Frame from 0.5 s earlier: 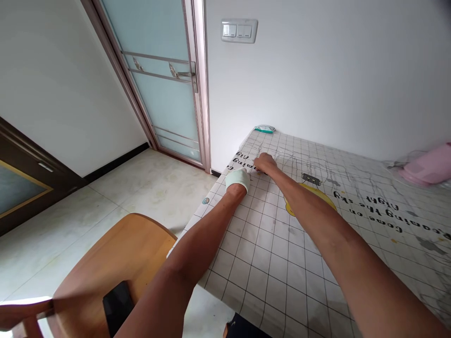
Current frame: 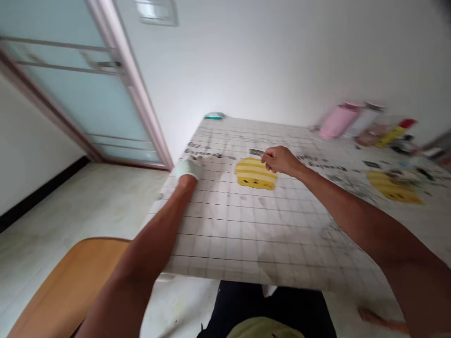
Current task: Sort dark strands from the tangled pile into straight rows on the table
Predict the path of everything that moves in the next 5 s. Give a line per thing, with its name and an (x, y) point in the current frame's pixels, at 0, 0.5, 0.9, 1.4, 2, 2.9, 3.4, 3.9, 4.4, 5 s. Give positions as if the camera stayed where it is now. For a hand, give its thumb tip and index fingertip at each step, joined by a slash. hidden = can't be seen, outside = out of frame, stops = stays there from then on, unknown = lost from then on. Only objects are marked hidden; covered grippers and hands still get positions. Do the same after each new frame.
thin dark strand: hidden hidden hidden hidden hidden (352, 237) (370, 243) (343, 251) (325, 215) (312, 194)
right hand: (261, 157)/(263, 164) (352, 196)/(350, 199) (360, 239)/(352, 242) (369, 248)/(355, 238) (366, 244)/(350, 235) (365, 239)/(350, 232) (394, 244)/(373, 234) (351, 248)/(342, 253) (341, 220)/(327, 215) (338, 192)/(318, 192)

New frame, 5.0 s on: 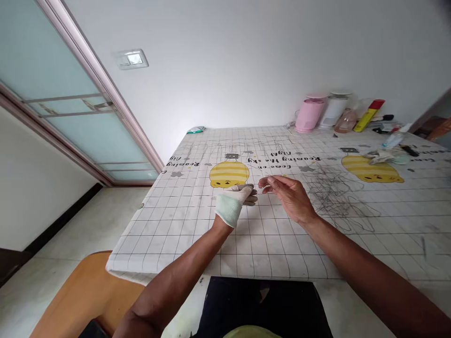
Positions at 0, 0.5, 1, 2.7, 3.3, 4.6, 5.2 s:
thin dark strand: (257, 186) (252, 182) (250, 184) (252, 181) (247, 182) (243, 187) (241, 190)
left hand: (254, 186)/(255, 189) (240, 175)/(240, 162) (247, 185)/(249, 190) (247, 188)/(252, 193) (240, 172)/(244, 178) (234, 179)/(236, 184) (233, 178)/(235, 183)
right hand: (270, 180)/(260, 183) (260, 177)/(256, 184) (252, 185)/(255, 194) (255, 182)/(254, 184) (257, 181)/(251, 184) (257, 184)/(248, 194) (252, 201)/(244, 197)

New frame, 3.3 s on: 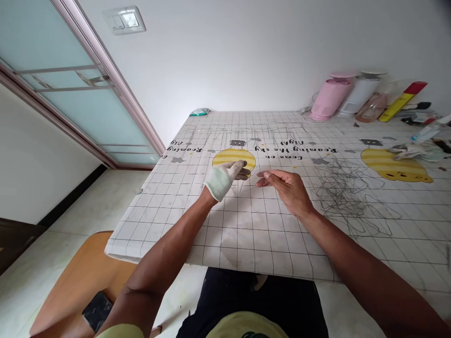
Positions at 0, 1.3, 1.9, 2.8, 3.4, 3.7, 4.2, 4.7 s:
thin dark strand: (254, 174) (248, 179) (245, 182) (247, 179) (233, 171) (224, 175) (223, 183) (202, 169)
left hand: (247, 162)/(250, 168) (239, 169)/(241, 174) (238, 168)/(239, 173) (234, 168)/(235, 173) (221, 148)/(223, 159) (203, 167)/(205, 174) (202, 190)/(207, 192) (205, 193)/(208, 197)
right hand: (265, 173)/(258, 176) (265, 177)/(253, 187) (257, 194)/(248, 189) (259, 186)/(260, 191) (243, 183)/(251, 188) (242, 179)/(249, 185) (247, 178)/(258, 184) (204, 149)/(210, 155)

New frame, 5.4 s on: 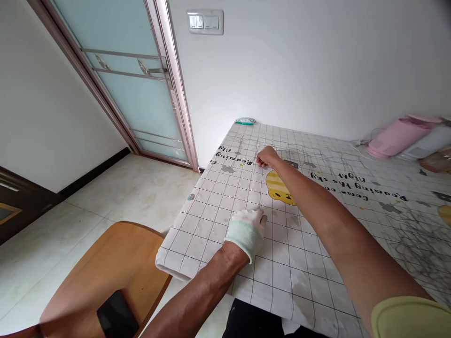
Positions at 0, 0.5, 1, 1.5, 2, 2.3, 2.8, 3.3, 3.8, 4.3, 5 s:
thin dark strand: hidden hidden hidden (437, 300) (430, 318) (406, 301) (405, 263) (367, 223) (366, 223) (368, 226) (356, 227)
left hand: (262, 216)/(259, 220) (260, 214)/(258, 215) (261, 213)/(258, 211) (261, 211)/(255, 209) (326, 242)/(318, 233) (389, 283)/(378, 276) (393, 261)/(388, 255) (356, 226)/(353, 221) (358, 216)/(355, 216) (354, 214)/(343, 199) (348, 223)/(350, 226)
right hand: (254, 157)/(256, 157) (262, 159)/(264, 159) (423, 229)/(426, 240) (439, 317)/(428, 311) outside/(404, 322) outside/(395, 317) (428, 279)/(411, 259) (390, 221)/(373, 226) (389, 225)/(370, 224) (379, 227)/(368, 234) (366, 231)/(367, 246)

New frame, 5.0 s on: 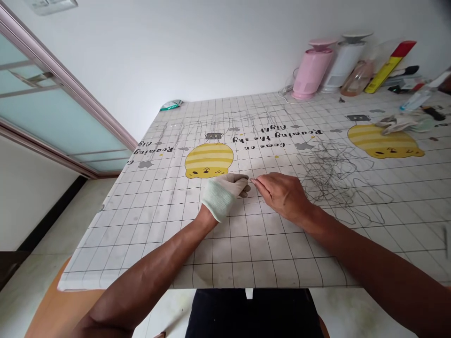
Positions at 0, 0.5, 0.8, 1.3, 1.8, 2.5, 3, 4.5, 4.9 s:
thin dark strand: (252, 180) (248, 184) (248, 178) (249, 178) (250, 187) (248, 191) (249, 188) (245, 174) (244, 174)
left hand: (245, 179)/(250, 181) (245, 189)/(248, 198) (244, 180)/(250, 186) (243, 174)/(248, 177) (241, 178)/(244, 181) (242, 187)/(242, 191) (248, 177)/(243, 191) (230, 169)/(238, 170) (230, 169)/(236, 173)
right hand: (253, 182)/(264, 194) (252, 184)/(264, 198) (251, 181)/(257, 191) (259, 177)/(249, 183) (261, 184)/(254, 201) (259, 200)/(252, 205) (256, 196)/(251, 203) (268, 172)/(255, 187) (262, 183)/(256, 186)

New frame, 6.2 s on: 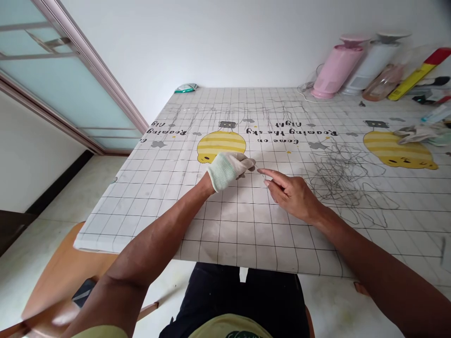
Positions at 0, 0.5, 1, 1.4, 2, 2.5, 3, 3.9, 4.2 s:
thin dark strand: (257, 168) (256, 167) (254, 168) (253, 173) (255, 168) (258, 166) (259, 156) (245, 161) (244, 164)
left hand: (253, 161)/(252, 172) (245, 155)/(247, 165) (246, 150)/(237, 164) (257, 156)/(245, 170) (233, 130)/(243, 153) (244, 158)/(249, 162) (239, 149)/(241, 161) (239, 174)/(241, 179) (237, 175)/(241, 180)
right hand: (267, 184)/(257, 174) (269, 184)/(261, 175) (271, 185)/(257, 179) (272, 191)/(251, 181) (272, 176)/(267, 187) (274, 169)/(270, 178) (279, 168)/(284, 176) (248, 152)/(252, 159) (247, 155)/(250, 162)

